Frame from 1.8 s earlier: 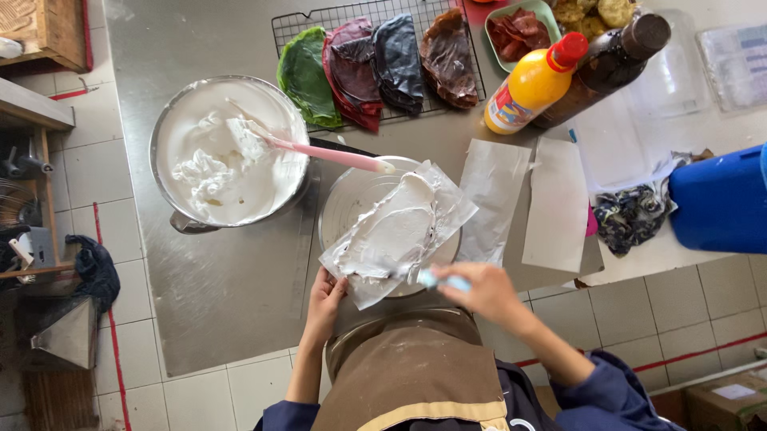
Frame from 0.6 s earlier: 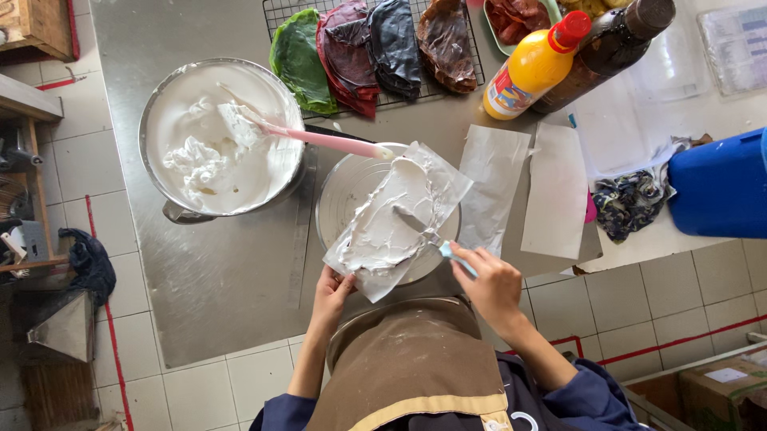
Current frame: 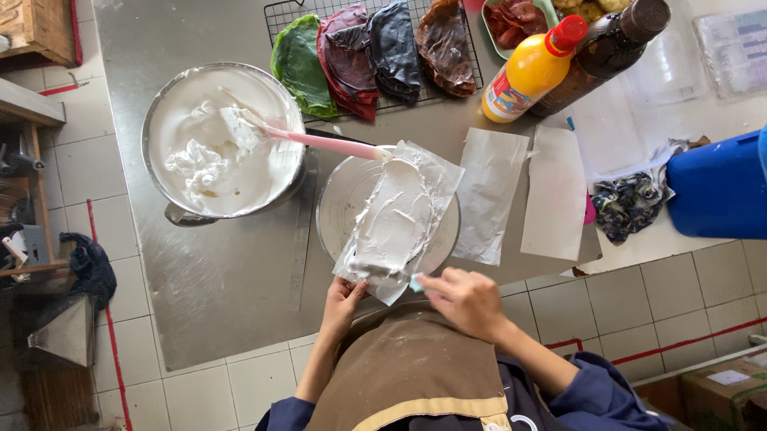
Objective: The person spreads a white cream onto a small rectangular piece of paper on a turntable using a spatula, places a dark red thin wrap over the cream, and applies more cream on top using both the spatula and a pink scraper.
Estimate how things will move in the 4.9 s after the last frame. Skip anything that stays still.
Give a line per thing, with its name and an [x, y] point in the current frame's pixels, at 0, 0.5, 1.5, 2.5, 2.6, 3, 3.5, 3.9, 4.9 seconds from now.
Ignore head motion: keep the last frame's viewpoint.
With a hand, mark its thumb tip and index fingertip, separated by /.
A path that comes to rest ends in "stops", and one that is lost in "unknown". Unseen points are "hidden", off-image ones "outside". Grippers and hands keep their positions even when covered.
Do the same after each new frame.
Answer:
blue-handled offset spatula: [410, 281] [405, 276] [433, 215] [427, 260] [415, 274] [419, 264] [432, 251] [418, 269] [419, 241]
left hand: [365, 283]/[360, 268] [365, 286]/[361, 270] [356, 279]/[355, 265] [349, 275]/[351, 263] [348, 273]/[349, 260] [342, 269]/[340, 251] [328, 265]/[327, 248] [341, 272]/[332, 252] [365, 285]/[353, 263]
right hand: [430, 295]/[420, 279] [422, 290]/[414, 276] [448, 231]/[445, 215] [446, 269]/[443, 253] [436, 289]/[429, 271] [440, 281]/[437, 269] [446, 273]/[443, 254] [435, 281]/[434, 266] [443, 254]/[437, 238]

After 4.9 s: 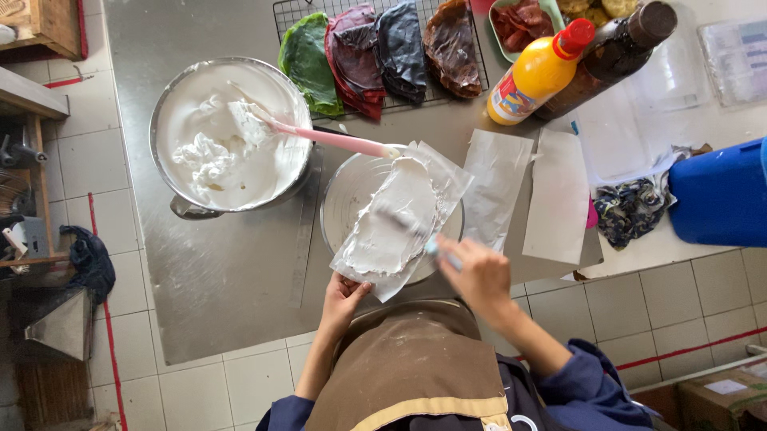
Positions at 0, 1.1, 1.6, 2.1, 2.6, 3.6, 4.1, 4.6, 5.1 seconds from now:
blue-handled offset spatula: [423, 239] [403, 258] [314, 192] [321, 194] [383, 216] [362, 211] [401, 188] [461, 171] [342, 184]
left hand: [367, 283]/[356, 261] [361, 283]/[353, 257] [351, 280]/[345, 257] [348, 274]/[345, 250] [343, 270]/[341, 248] [344, 271]/[342, 248] [344, 269]/[342, 246] [344, 269]/[341, 245] [339, 263]/[334, 241]
right hand: [446, 252]/[441, 237] [429, 263]/[424, 247] [343, 212]/[331, 186] [344, 202]/[335, 213] [413, 214]/[403, 203] [393, 203]/[398, 197] [433, 184]/[438, 178] [483, 167]/[484, 164] [373, 194]/[369, 194]

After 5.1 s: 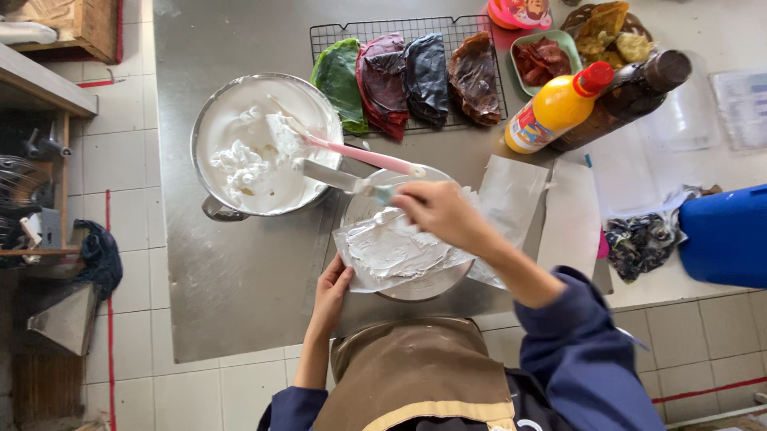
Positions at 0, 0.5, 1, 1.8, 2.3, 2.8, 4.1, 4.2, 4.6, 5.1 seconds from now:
blue-handled offset spatula: [368, 189] [471, 209] [526, 256] [507, 259] [495, 252] [471, 240] [455, 220] [448, 219] [434, 209] [463, 180]
left hand: [351, 269]/[347, 248] [321, 239]/[332, 226] [387, 272]/[349, 255] [398, 277]/[347, 254] [398, 277]/[344, 254] [397, 278]/[343, 255] [393, 280]/[343, 256] stops
right hand: [397, 201]/[392, 201] [500, 220]/[493, 206] [559, 272]/[548, 250] [536, 277]/[527, 257] [523, 268]/[516, 252] [498, 259]/[493, 243] [479, 239]/[475, 221] [472, 238]/[467, 220] [451, 226]/[447, 209] [479, 202]/[484, 184]

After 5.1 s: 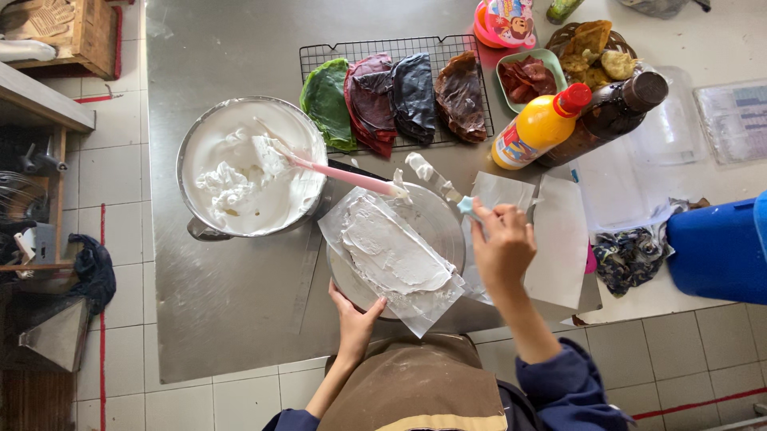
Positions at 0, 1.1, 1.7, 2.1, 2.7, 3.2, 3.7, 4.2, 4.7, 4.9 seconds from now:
blue-handled offset spatula: [455, 198] [457, 226] [463, 203] [400, 212] [337, 242] [494, 229] [486, 223] [486, 180] [475, 136] [468, 150]
cream-covered rectangular paper: [391, 259] [388, 263] [390, 268] [390, 268] [390, 268] [390, 268] [401, 249] [407, 251] [401, 253] [401, 253]
left hand: [385, 299]/[336, 273] [368, 256]/[366, 226] [435, 201]/[428, 176] [427, 266]/[408, 226] [235, 255]/[197, 241] [306, 268]/[294, 249] [336, 278]/[347, 268] [316, 273]/[331, 258] [303, 267]/[314, 248] [289, 252]/[306, 233]
right hand: [471, 219]/[476, 202] [480, 235]/[476, 221] [480, 215]/[480, 202] [433, 227]/[429, 205] [372, 255]/[368, 249] [498, 259]/[503, 246] [482, 247]/[493, 244] [478, 206]/[487, 204] [440, 156]/[444, 150] [392, 159]/[385, 151]

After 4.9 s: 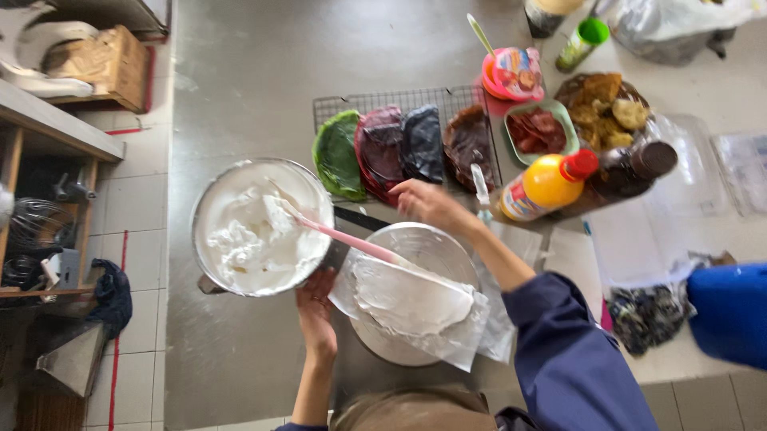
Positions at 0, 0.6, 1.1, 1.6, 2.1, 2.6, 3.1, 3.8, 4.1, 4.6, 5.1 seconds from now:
pink-handled scraper: [332, 233] [279, 271] [285, 267] stops
dark red thin wrap: [383, 139] [383, 139] [383, 138] [382, 136] [371, 195] [388, 194] [392, 205] [377, 226] [380, 232] [401, 276] [448, 312]
dark red thin wrap: hidden hidden hidden hidden hidden hidden [421, 165] [393, 139] stops
left hand: [297, 290]/[315, 270] [324, 324]/[318, 297] [322, 311]/[319, 303] [369, 265]/[368, 257] [361, 203]/[376, 194] [378, 205]/[398, 201] [365, 214]/[383, 207] [355, 230]/[369, 216] [365, 239]/[372, 219] [355, 264]/[369, 265] [378, 290]/[394, 294]
right hand: [400, 203]/[394, 194] [312, 350]/[277, 322] [390, 145]/[386, 129] [377, 119]/[376, 128] [378, 210]/[368, 193] [395, 218]/[399, 202] [435, 140]/[434, 141] [408, 125]/[410, 123] [398, 257]/[386, 221] [434, 280]/[434, 275] [458, 322]/[458, 313]

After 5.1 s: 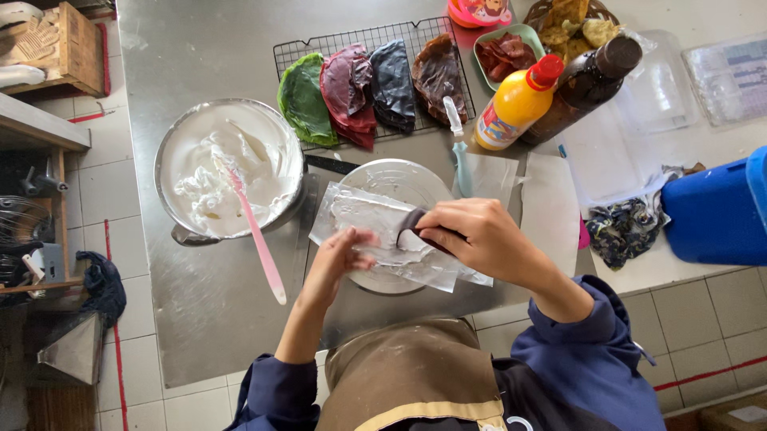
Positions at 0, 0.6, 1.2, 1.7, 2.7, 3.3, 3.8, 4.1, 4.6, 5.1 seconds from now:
dark red thin wrap: [413, 224] [386, 247] [377, 233] [380, 239] [382, 230] [384, 225] [380, 230] [386, 227] stops
left hand: [354, 230]/[372, 234] [368, 261]/[363, 246] [333, 214]/[336, 212] [327, 212]/[333, 208] [335, 200]/[333, 200] [338, 200]/[338, 197] [337, 200]/[336, 199] [341, 196]/[338, 195] [343, 193]/[340, 192] [344, 196]/[338, 188]
right hand: [426, 236]/[426, 227] [409, 233]/[409, 226] [420, 242]/[417, 230] [424, 250]/[422, 242] [429, 227]/[435, 227] [434, 237]/[440, 236] [427, 248]/[431, 246] [437, 229]/[438, 225] [440, 226]/[442, 219] [439, 226]/[441, 216]

